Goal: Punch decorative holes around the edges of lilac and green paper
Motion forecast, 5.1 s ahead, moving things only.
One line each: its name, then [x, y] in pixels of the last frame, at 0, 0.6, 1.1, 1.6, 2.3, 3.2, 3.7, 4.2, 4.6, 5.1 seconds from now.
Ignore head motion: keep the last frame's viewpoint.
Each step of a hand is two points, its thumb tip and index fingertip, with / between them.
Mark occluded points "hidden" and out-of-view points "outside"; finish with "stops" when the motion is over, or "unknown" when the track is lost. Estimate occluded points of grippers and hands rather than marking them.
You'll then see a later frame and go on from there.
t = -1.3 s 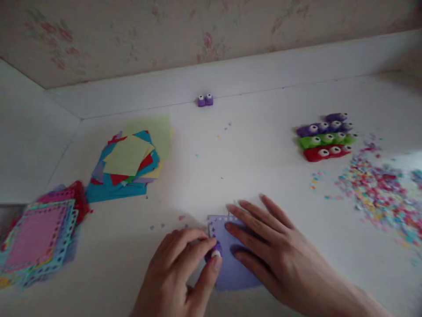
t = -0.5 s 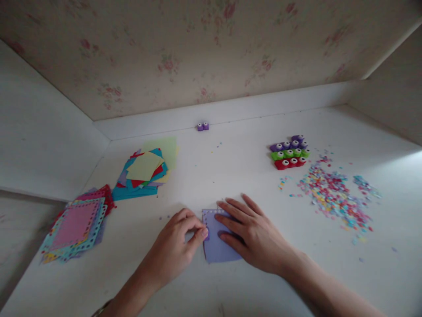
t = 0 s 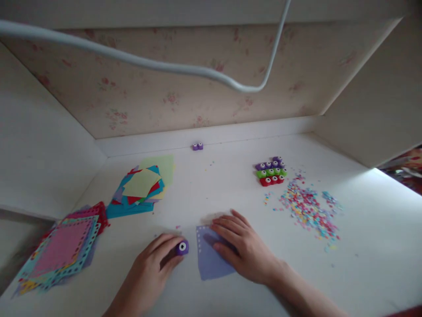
lilac paper square: [214, 254] [214, 254] [214, 254] [214, 254] [214, 254] [214, 254] [224, 232] [224, 232] [225, 233] [219, 228]
purple craft punch: [182, 247] [212, 233] [271, 157] stops
purple craft punch: [200, 146] [200, 146] [200, 146] [200, 146] [200, 148] [197, 224] [200, 231] [200, 232] [203, 234] [206, 239]
left hand: [181, 253]/[184, 239] [200, 246]/[199, 229] [193, 236]/[197, 227] [192, 238]/[199, 238] [197, 243]/[203, 231] [193, 230]/[195, 220] [195, 236]/[196, 223] [198, 236]/[198, 226] [199, 239]/[202, 228] [202, 245]/[203, 230]
right hand: [217, 248]/[207, 229] [216, 235]/[213, 230] [270, 155]/[272, 154] [253, 147]/[250, 149] [194, 151]/[195, 147] [219, 240]/[213, 222] [223, 229]/[225, 212] [224, 229]/[225, 215] [225, 231]/[223, 218] [226, 236]/[220, 221]

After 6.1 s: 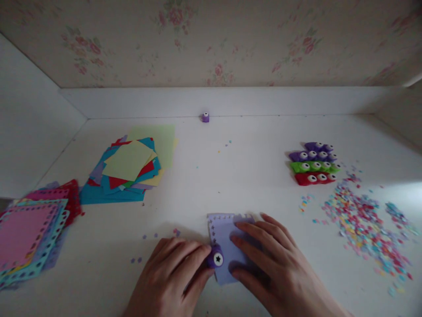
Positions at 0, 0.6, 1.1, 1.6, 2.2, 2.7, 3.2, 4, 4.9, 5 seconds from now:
purple craft punch: [216, 257] [216, 257] [216, 257] [216, 261] [184, 258] [229, 275] [316, 145] [307, 148] stops
purple craft punch: [206, 117] [206, 117] [206, 117] [206, 117] [206, 117] [206, 117] [206, 117] [206, 117] [201, 212] [201, 216]
left hand: [208, 265]/[214, 251] [208, 267]/[211, 248] [213, 253]/[215, 258] [217, 256]/[211, 261] [176, 273]/[188, 257] [208, 281]/[204, 242] [203, 266]/[210, 253] [195, 263]/[208, 261] [183, 251]/[184, 231] [190, 253]/[185, 227]
right hand: [240, 270]/[231, 242] [238, 269]/[232, 242] [239, 268]/[232, 243] [236, 283]/[231, 252] [240, 296]/[229, 268] [235, 280]/[226, 259] [317, 141]/[313, 139] unknown

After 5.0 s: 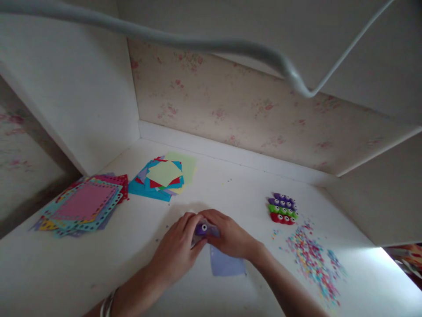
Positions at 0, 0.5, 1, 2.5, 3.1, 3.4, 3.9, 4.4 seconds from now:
lilac paper square: [227, 262] [226, 250] [234, 248] [233, 248] [230, 247] stops
purple craft punch: [202, 229] [199, 235] [205, 242] [209, 248] [210, 254] [212, 258] stops
left hand: [203, 238]/[204, 219] [204, 238]/[209, 230] [210, 246]/[215, 236] [213, 250]/[220, 240] [213, 256]/[216, 244] [213, 256]/[216, 246] [216, 250]/[218, 245] [216, 251]/[217, 246]
right hand: [209, 238]/[200, 219] [235, 245]/[231, 236] [240, 238]/[240, 225] [238, 240]/[238, 227] [235, 254]/[231, 234] [231, 258]/[224, 237] stops

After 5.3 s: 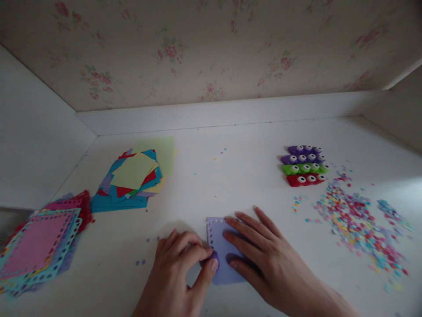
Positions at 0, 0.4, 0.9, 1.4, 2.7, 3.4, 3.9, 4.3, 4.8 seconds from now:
purple craft punch: [212, 260] [212, 274] [174, 260] [170, 305] [296, 153] [304, 163] stops
left hand: [210, 260]/[213, 259] [210, 259]/[211, 269] [178, 253]/[181, 240] [181, 281]/[181, 253] [164, 265]/[180, 255] [168, 242]/[179, 231] stops
right hand: [237, 260]/[222, 237] [236, 266]/[223, 241] [237, 273]/[224, 245] [178, 308]/[164, 285] [291, 153]/[288, 149] [269, 228]/[269, 242] [268, 228]/[270, 243] [282, 232]/[267, 217] [282, 243]/[270, 240]

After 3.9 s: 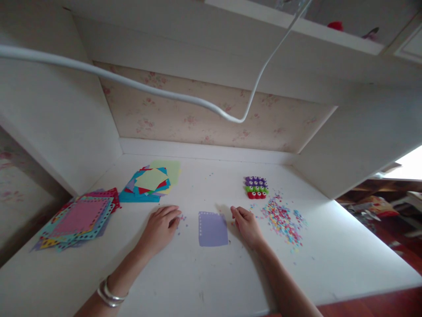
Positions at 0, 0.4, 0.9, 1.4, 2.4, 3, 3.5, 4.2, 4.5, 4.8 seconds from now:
bunch of purple, green and red craft punches: [256, 188] [256, 188] [256, 188] [256, 188] [256, 186] [232, 176] [207, 166] stops
red craft punch: [264, 195] [264, 195] [264, 195] [264, 195] [264, 196] [240, 185] [214, 174] stops
left hand: [178, 217]/[183, 214] [178, 218]/[183, 214] [178, 217]/[183, 214] [178, 217]/[183, 214] [261, 204]/[246, 181] [236, 187]/[227, 170] [209, 175]/[202, 162] [181, 206]/[185, 206] [180, 215]/[186, 215] [178, 213]/[185, 210]
right hand: [232, 207]/[234, 220] [239, 211]/[233, 206] [240, 220]/[234, 220] [239, 222]/[234, 223] [266, 174]/[264, 173] [242, 165]/[240, 166] [216, 155]/[212, 156] [230, 206]/[225, 208] [231, 216]/[229, 218] [233, 214]/[231, 215]

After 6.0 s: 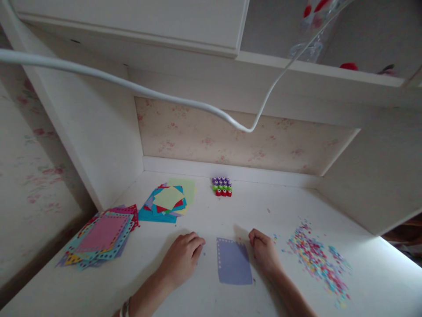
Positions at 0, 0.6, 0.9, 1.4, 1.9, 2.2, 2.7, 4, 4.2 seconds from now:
lilac paper square: [233, 262] [233, 262] [233, 262] [233, 262] [234, 261] [217, 246] [210, 244] [217, 246] [218, 246]
red craft punch: [229, 193] [229, 193] [229, 193] [229, 193] [229, 193] [229, 193] [233, 196] [235, 246] [236, 244]
left hand: [200, 245]/[207, 247] [200, 246]/[207, 250] [202, 251]/[213, 248] [204, 264]/[222, 256] [217, 269]/[223, 267] [212, 266]/[214, 260] [203, 255]/[208, 240] [217, 248]/[207, 224] [219, 248]/[208, 225]
right hand: [254, 243]/[253, 246] [254, 242]/[253, 246] [254, 242]/[253, 245] [253, 241]/[251, 244] [249, 238]/[246, 242] [237, 212]/[232, 202] [233, 198]/[230, 197] [238, 249]/[234, 243] [239, 248]/[235, 243]

